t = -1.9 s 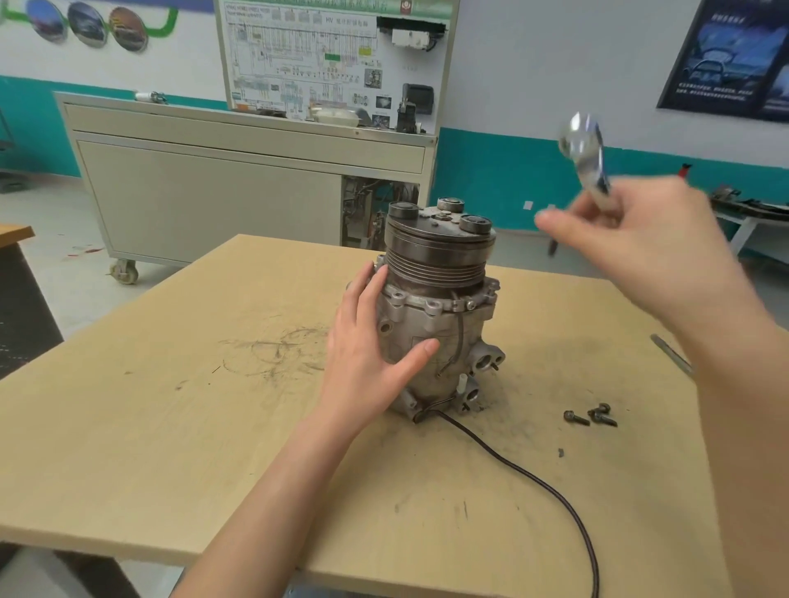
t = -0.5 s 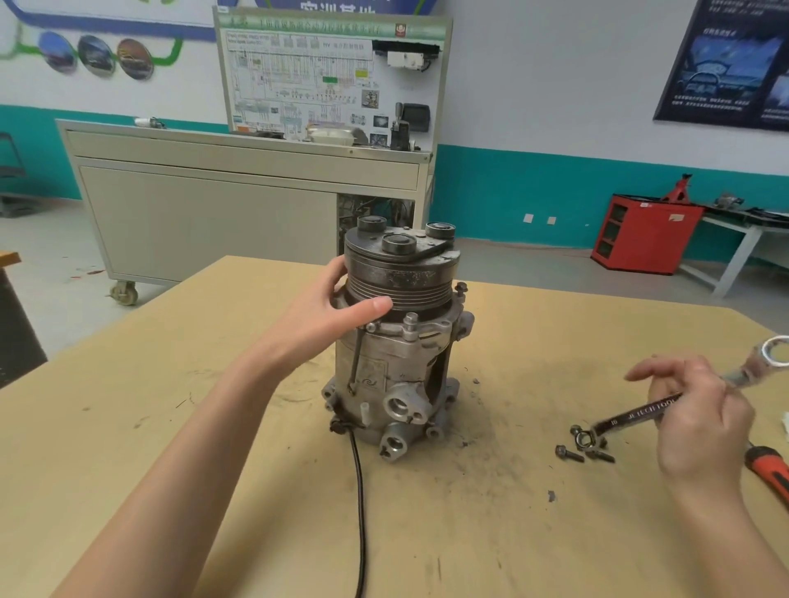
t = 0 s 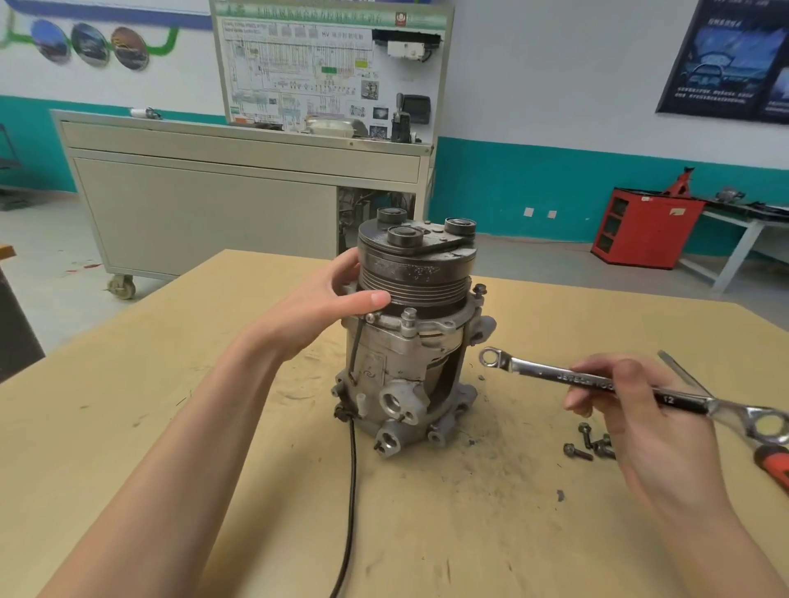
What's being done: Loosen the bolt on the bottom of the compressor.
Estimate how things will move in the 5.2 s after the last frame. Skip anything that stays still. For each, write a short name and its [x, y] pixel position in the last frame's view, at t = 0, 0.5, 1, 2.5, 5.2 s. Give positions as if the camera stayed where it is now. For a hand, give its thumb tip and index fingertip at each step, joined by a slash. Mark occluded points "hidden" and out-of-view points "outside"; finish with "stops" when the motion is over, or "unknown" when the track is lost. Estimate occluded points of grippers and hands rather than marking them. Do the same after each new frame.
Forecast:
chrome offset ring wrench: [629, 390] [578, 402] [480, 441] [495, 445] [286, 383]
left hand: [394, 299]/[398, 256] [396, 303]/[402, 258] [402, 302]/[391, 251] [427, 304]/[405, 265] unknown
right hand: [633, 357]/[572, 365] [544, 367]/[513, 350] [455, 384]/[460, 372] [464, 388]/[447, 378] [353, 405]/[354, 389]

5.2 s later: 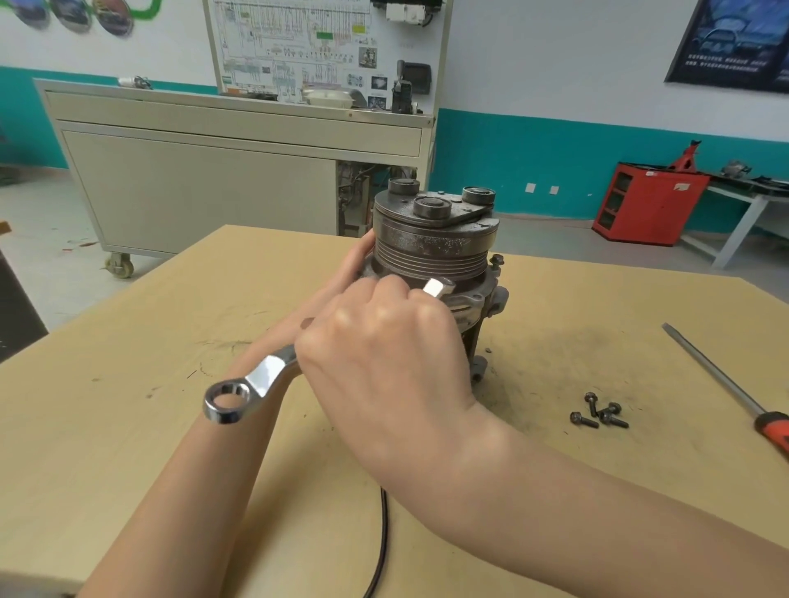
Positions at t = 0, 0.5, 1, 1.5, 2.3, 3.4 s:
chrome offset ring wrench: [302, 351] [365, 394] [443, 425] [526, 311] [632, 259] [521, 271]
right hand: [369, 374]/[371, 357] [371, 385]/[396, 402] [399, 370]/[435, 386] [531, 281]/[490, 291] [534, 246]/[510, 229] [525, 258]/[516, 267]

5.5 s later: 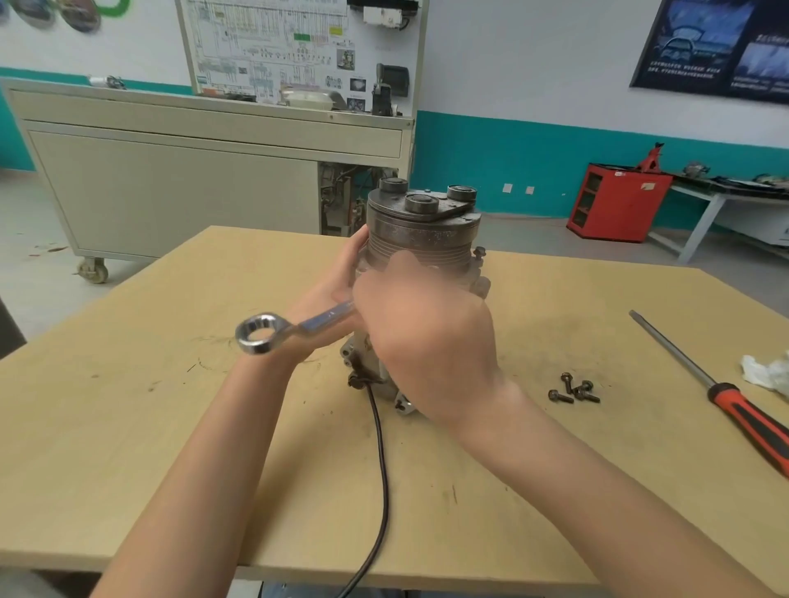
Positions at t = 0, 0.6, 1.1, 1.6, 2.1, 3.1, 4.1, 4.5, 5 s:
metal AC compressor with pulley: [419, 247] [415, 294] [412, 296] [407, 277] [414, 294] stops
chrome offset ring wrench: [333, 316] [511, 258] [490, 245] [397, 312] [522, 232] [423, 258] [548, 268] [534, 330] [480, 373]
left hand: [358, 311]/[367, 286] [411, 317]/[383, 224] [401, 317]/[379, 232] [402, 312]/[378, 255] [409, 316]/[376, 225] [411, 316]/[375, 227] [408, 315]/[376, 224] [410, 314]/[378, 225] [410, 318]/[381, 230]
right hand: [373, 259]/[383, 276] [517, 239]/[496, 251] [436, 236]/[451, 245] [393, 264]/[412, 285] [534, 209]/[511, 225] [416, 265]/[427, 262] [475, 247]/[448, 258] [480, 292]/[462, 293] [453, 322]/[444, 327]

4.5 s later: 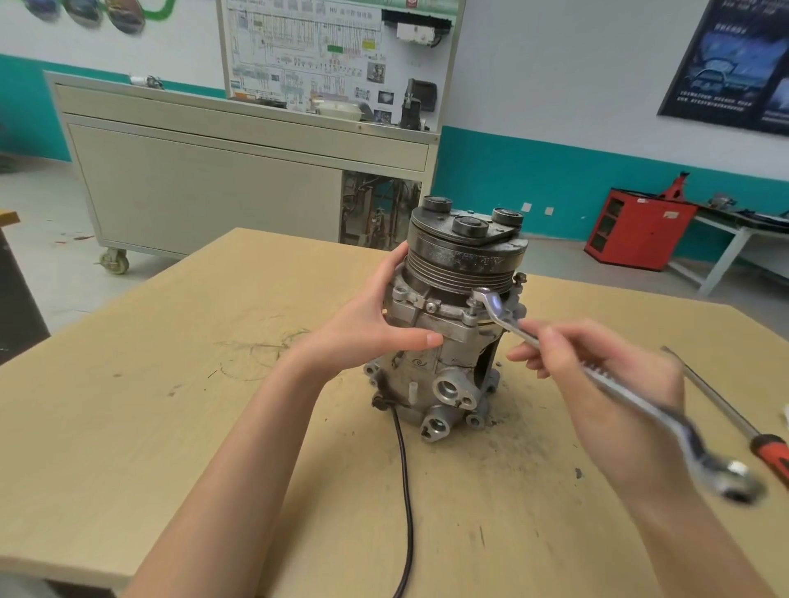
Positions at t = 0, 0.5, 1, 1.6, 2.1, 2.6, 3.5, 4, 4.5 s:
metal AC compressor with pulley: [450, 316] [452, 316] [449, 315] [449, 316] [449, 316] [452, 302] [453, 299] [449, 315] [449, 316]
chrome offset ring wrench: [594, 374] [524, 412] [556, 324] [615, 345] [512, 401] [400, 401] [414, 394] [577, 345] [631, 302]
left hand: [445, 338]/[414, 242] [445, 343]/[417, 248] [445, 338]/[413, 244] [441, 337]/[411, 243] [438, 339]/[411, 242] [414, 325]/[404, 246] [424, 329]/[411, 244] [450, 338]/[407, 242] [447, 338]/[406, 243]
right hand: [535, 326]/[513, 326] [499, 354]/[486, 358] [544, 303]/[520, 303] [577, 318]/[553, 303] [482, 318]/[507, 357] [436, 336]/[439, 362] [476, 325]/[448, 361] [534, 327]/[521, 317] [597, 267]/[573, 270]

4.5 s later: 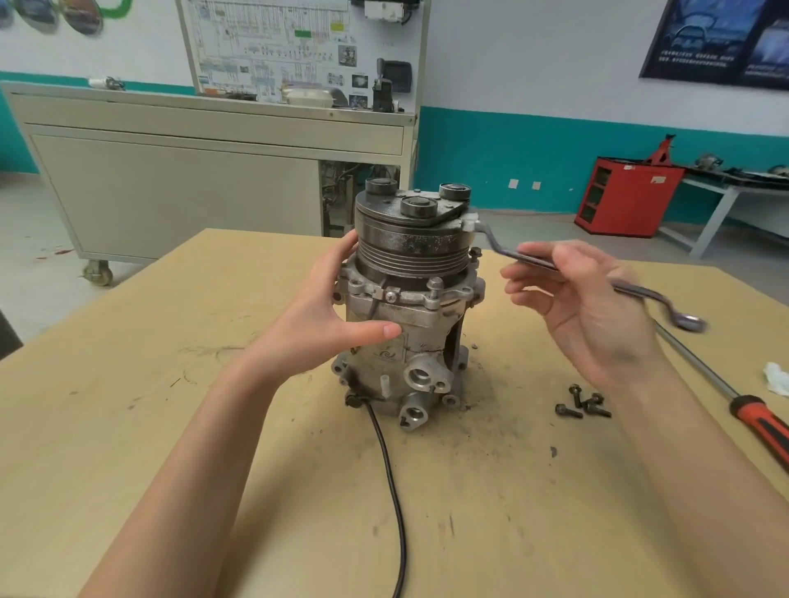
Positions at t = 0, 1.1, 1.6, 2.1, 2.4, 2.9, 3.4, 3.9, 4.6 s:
metal AC compressor with pulley: [408, 303] [412, 288] [407, 303] stops
chrome offset ring wrench: [582, 274] [370, 385] [520, 309] [604, 295] [432, 403] [430, 404] [522, 291] [469, 292] [594, 278]
dark flange bolt: [434, 289] hidden [432, 289] [434, 288] [434, 288] [434, 288] [434, 288] [496, 305] [568, 325]
left hand: [404, 326]/[360, 230] [393, 321]/[364, 229] [405, 327]/[363, 229] [402, 327]/[362, 229] [402, 327]/[366, 230] [400, 328]/[369, 227] [404, 327]/[365, 228] [400, 328]/[364, 227] [419, 307]/[354, 213]
right hand: [548, 240]/[521, 245] [403, 329]/[401, 350] [484, 294]/[469, 291] [525, 247]/[494, 260] [422, 317]/[443, 336] [419, 331]/[422, 354] [514, 267]/[487, 267] [448, 259]/[458, 262] [555, 310]/[572, 320]

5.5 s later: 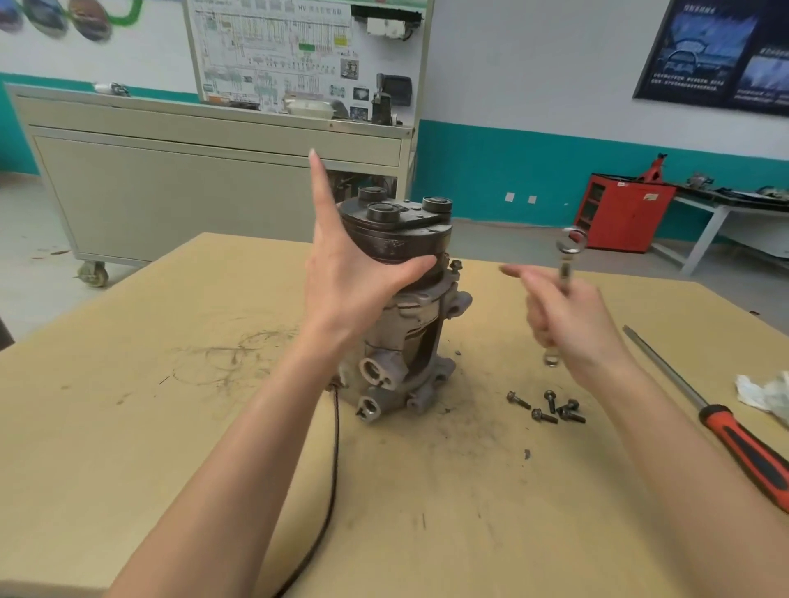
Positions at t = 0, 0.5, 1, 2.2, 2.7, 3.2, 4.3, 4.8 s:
metal AC compressor with pulley: [404, 306] [388, 301] [376, 312] [380, 299] [379, 297] [379, 294] hidden hidden
chrome offset ring wrench: [563, 290] [476, 298] [461, 336] [350, 408] [347, 411] [345, 414] hidden [301, 388]
dark flange bolt: [455, 268] [455, 268] [455, 268] [455, 268] [434, 280] [411, 294] hidden [415, 295]
left hand: [433, 253]/[306, 150] [395, 262]/[314, 189] [337, 253]/[355, 256] [344, 247]/[341, 252] unknown
right hand: [524, 267]/[499, 264] [453, 296]/[447, 338] [435, 323]/[420, 361] [329, 324]/[373, 362] unknown

